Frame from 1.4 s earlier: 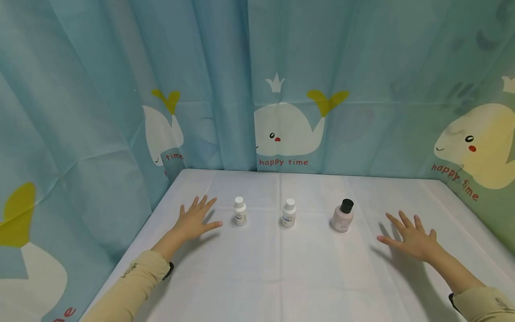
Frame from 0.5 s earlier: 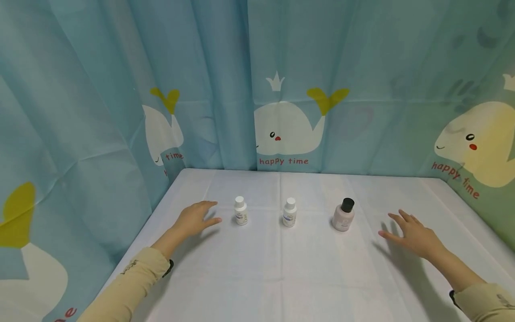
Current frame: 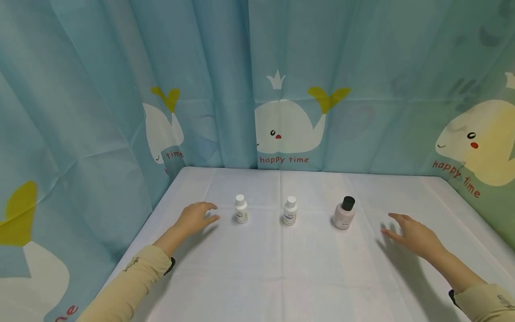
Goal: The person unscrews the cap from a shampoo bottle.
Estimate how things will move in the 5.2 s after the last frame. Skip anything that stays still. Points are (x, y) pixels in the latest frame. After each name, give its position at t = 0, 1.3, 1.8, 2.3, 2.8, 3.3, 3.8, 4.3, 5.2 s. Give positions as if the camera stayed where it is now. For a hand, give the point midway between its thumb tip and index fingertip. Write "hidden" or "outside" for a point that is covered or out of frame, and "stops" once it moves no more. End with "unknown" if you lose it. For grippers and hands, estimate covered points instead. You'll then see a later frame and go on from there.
left hand: (217, 214) (215, 213) (215, 210) (218, 205) (219, 199) (226, 191) (235, 190) (239, 190) (240, 192)
right hand: (387, 225) (385, 234) (369, 237) (348, 238) (325, 242) (299, 243) (274, 228) (258, 217) (243, 205)

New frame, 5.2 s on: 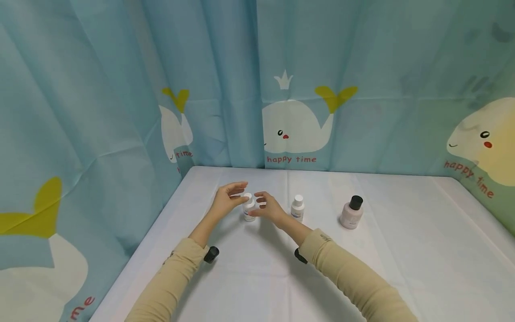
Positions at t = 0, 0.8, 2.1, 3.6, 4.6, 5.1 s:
small white shampoo bottle: (249, 210) (250, 211) (251, 213) (273, 227) (282, 233) (291, 237)
white screw cap: (248, 196) (248, 196) (251, 198) (269, 211) (277, 215) (281, 218)
left hand: (247, 191) (250, 197) (253, 198) (271, 217) (277, 221) (286, 216)
right hand: (251, 204) (249, 209) (249, 209) (269, 227) (278, 235) (288, 234)

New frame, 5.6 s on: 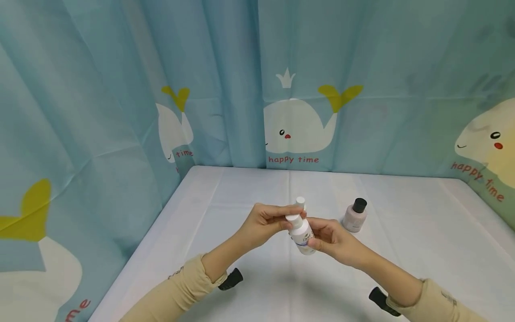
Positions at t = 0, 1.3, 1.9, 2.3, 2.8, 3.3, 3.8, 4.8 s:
small white shampoo bottle: (303, 237) (303, 217) (304, 216) (305, 220) (307, 219) (303, 221) (306, 219) (307, 223)
white screw cap: (294, 219) (290, 198) (293, 196) (293, 201) (296, 198) (293, 199) (297, 196) (296, 202)
left hand: (296, 219) (299, 198) (287, 187) (295, 197) (298, 203) (300, 200) (298, 190) (299, 203)
right hand: (300, 232) (297, 214) (300, 213) (302, 216) (303, 217) (300, 218) (303, 216) (303, 220)

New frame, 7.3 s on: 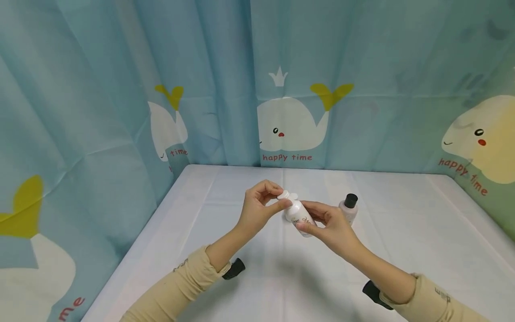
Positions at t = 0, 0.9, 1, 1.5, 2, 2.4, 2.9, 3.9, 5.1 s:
left hand: (286, 200) (287, 193) (287, 194) (284, 198) (289, 198) (287, 189) (285, 192) (291, 192) (291, 195)

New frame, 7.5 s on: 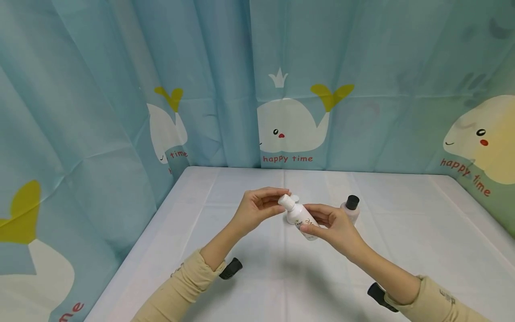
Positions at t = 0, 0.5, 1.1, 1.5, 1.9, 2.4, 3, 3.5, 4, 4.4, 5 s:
small white shampoo bottle: (303, 221) (302, 220) (300, 219) (299, 218) (298, 219) (298, 219) (295, 219) (286, 219) (278, 219) (273, 217) (259, 214)
white screw cap: (286, 202) (283, 199) (283, 197) (282, 196) (282, 198) (280, 203) (271, 205) (262, 212) (251, 223) (248, 230) (245, 243)
left hand: (287, 201) (284, 198) (284, 196) (283, 195) (285, 196) (286, 202) (273, 207) (264, 215) (254, 226) (251, 233) (247, 246)
right hand: (300, 218) (298, 217) (297, 217) (296, 217) (296, 218) (296, 217) (292, 218) (283, 217) (275, 218) (270, 217) (257, 214)

